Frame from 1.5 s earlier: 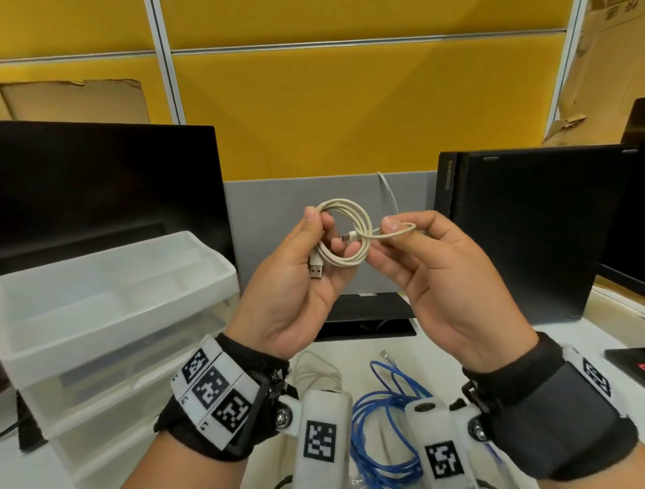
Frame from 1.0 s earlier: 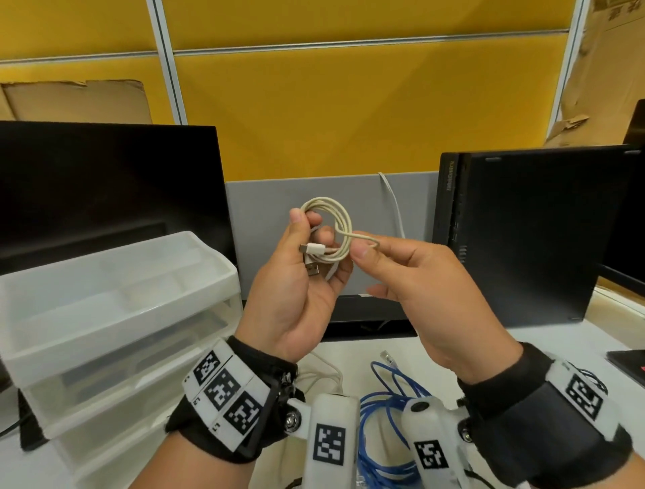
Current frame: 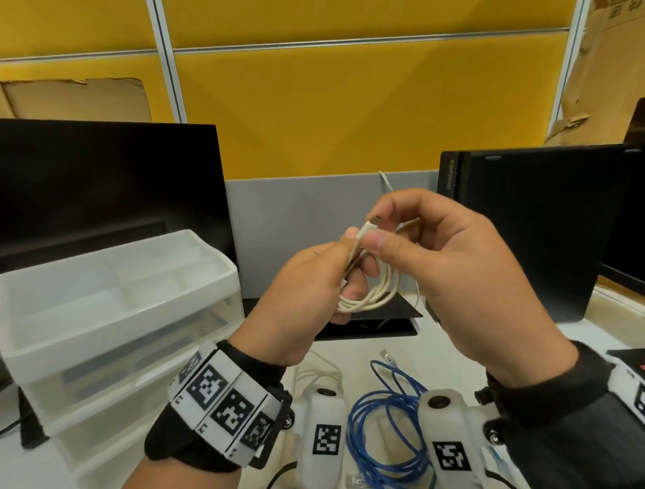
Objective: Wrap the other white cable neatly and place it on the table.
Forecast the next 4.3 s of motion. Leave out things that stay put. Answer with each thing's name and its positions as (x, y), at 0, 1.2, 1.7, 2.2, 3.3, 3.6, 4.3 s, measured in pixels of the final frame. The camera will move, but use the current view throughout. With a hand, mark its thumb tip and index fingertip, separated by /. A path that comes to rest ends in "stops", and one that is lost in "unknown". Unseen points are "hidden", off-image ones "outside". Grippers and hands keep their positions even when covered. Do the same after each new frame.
off-white USB cable: (371, 274) (369, 270) (377, 263) (388, 264) (371, 270) (367, 264) (365, 263)
left hand: (353, 233)/(368, 282) (356, 227)/(386, 236) (342, 233)/(356, 238) (358, 239)/(383, 266) (358, 238)/(362, 236) (352, 230)/(360, 239) (354, 223)/(367, 240)
right hand: (370, 240)/(371, 226) (383, 255)/(375, 250) (389, 234)/(372, 233) (388, 233)/(376, 235) (375, 251)/(368, 249) (371, 239)/(367, 238) (366, 246)/(364, 242)

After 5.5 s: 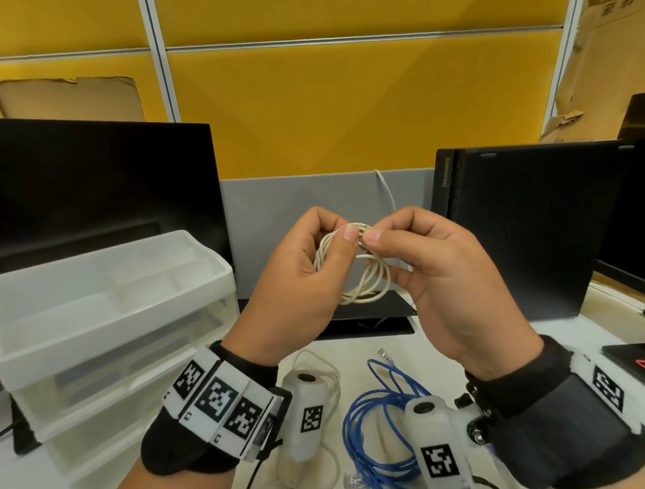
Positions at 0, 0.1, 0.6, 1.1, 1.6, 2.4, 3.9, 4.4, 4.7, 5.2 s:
off-white USB cable: (355, 264) (356, 264) (349, 257) (344, 262) (368, 255) (388, 247) (384, 259) (387, 268) (389, 269) (587, 402)
left hand: (356, 228)/(358, 243) (355, 234)/(355, 247) (336, 217)/(352, 232) (328, 225)/(347, 228) (329, 237)/(355, 229) (343, 236)/(351, 240) (363, 251)/(377, 270) (358, 250)/(373, 244) (366, 256)/(376, 252) (562, 375)/(544, 363)
right hand: (373, 238)/(373, 248) (372, 238)/(369, 246) (365, 229)/(358, 223) (341, 247)/(348, 240) (379, 230)/(368, 223) (393, 228)/(395, 230) (395, 221)/(376, 230) (388, 236)/(385, 237) (391, 239)/(385, 235) (557, 359)/(554, 359)

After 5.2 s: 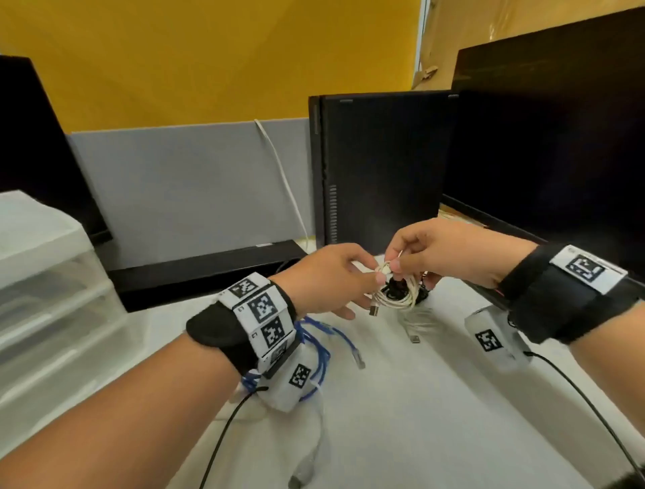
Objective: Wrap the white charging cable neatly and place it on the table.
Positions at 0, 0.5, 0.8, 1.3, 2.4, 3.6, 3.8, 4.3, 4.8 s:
off-white USB cable: (396, 289) (437, 329) (440, 342) hidden hidden hidden hidden hidden hidden
white charging cable: (315, 444) (315, 444) (315, 444) (315, 444) (259, 230) (245, 218) (248, 219) (231, 212) (235, 212)
left hand: (386, 275)/(380, 271) (426, 311)/(423, 307) (332, 218)/(342, 232) (177, 415)/(176, 401) (175, 233)/(200, 249) (203, 198)/(235, 206) (201, 204)/(232, 204) (195, 181)/(207, 208) (203, 198)/(214, 205)
right hand: (390, 267)/(388, 267) (439, 302)/(435, 309) (361, 311)/(362, 314) (246, 445)/(242, 418) (235, 203)/(221, 209) (221, 181)/(230, 194) (219, 173)/(228, 190) (221, 179)/(220, 180) (227, 171)/(216, 175)

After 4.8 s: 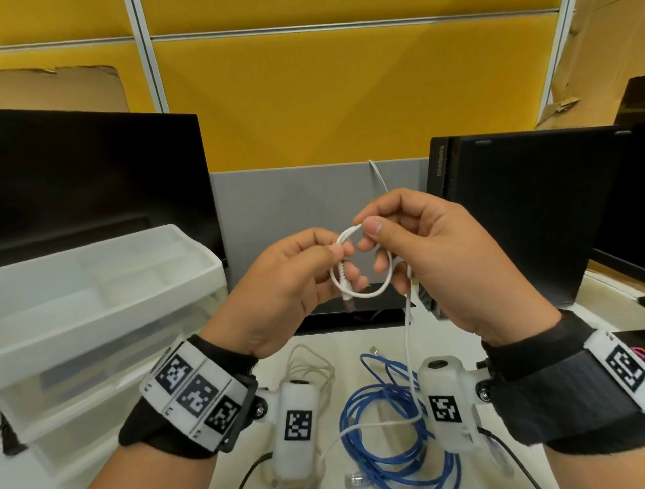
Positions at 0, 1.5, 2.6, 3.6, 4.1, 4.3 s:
white charging cable: (365, 262) (343, 268) (349, 242) (349, 238) (340, 240) (284, 223)
left hand: (344, 250)/(355, 257) (326, 223)/(329, 250) (325, 231)/(348, 265) (318, 207)/(333, 237) (308, 210)/(323, 241) (256, 186)/(269, 209)
right hand: (375, 224)/(362, 227) (338, 272)/(347, 298) (369, 226)/(362, 243) (379, 214)/(353, 225) (337, 271)/(332, 244) (365, 269)/(356, 265)

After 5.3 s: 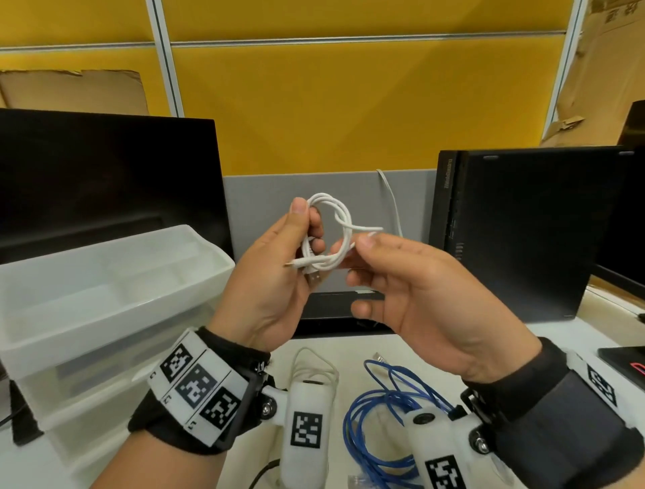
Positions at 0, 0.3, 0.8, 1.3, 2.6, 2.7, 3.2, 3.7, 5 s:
white charging cable: (328, 232) (338, 238) (359, 273) (329, 275) (375, 262) (373, 260) (355, 250) (355, 249) (444, 288)
left hand: (301, 201)/(323, 223) (311, 205)/(330, 233) (349, 225)/(342, 288) (345, 251)/(342, 271) (351, 232)/(365, 251) (347, 228)/(364, 251) (323, 217)/(343, 242) (321, 210)/(345, 233) (395, 264)/(401, 264)
right hand: (360, 246)/(334, 250) (329, 264)/(322, 266) (354, 280)/(354, 289) (366, 277)/(345, 263) (401, 228)/(392, 219) (398, 229)/(389, 221) (380, 241)/(367, 218) (365, 264)/(350, 226) (461, 279)/(450, 273)

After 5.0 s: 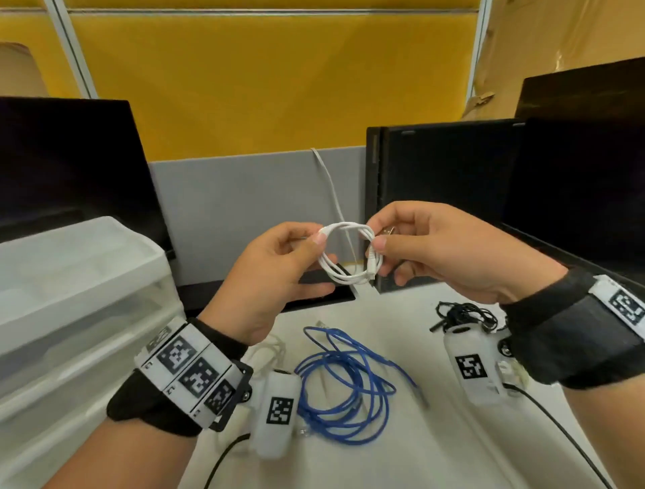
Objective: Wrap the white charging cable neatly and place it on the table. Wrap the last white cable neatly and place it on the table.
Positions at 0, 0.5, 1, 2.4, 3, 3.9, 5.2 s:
white charging cable: (349, 253) (553, 406) (558, 413) (481, 427) hidden hidden hidden
thin white USB cable: (267, 355) (267, 355) (267, 355) (255, 298) (290, 323) (283, 230) (278, 236)
left hand: (319, 237)/(327, 237) (505, 373)/(498, 373) (518, 369)/(498, 378) (210, 304)/(206, 331) (295, 280)/(294, 303) (243, 215)/(260, 242) (251, 206)/(272, 246)
right hand: (376, 245)/(368, 241) (552, 377)/(537, 370) (540, 369)/(541, 348) (267, 276)/(279, 288) (292, 304)/(281, 285) (286, 211)/(279, 233) (270, 232)/(262, 240)

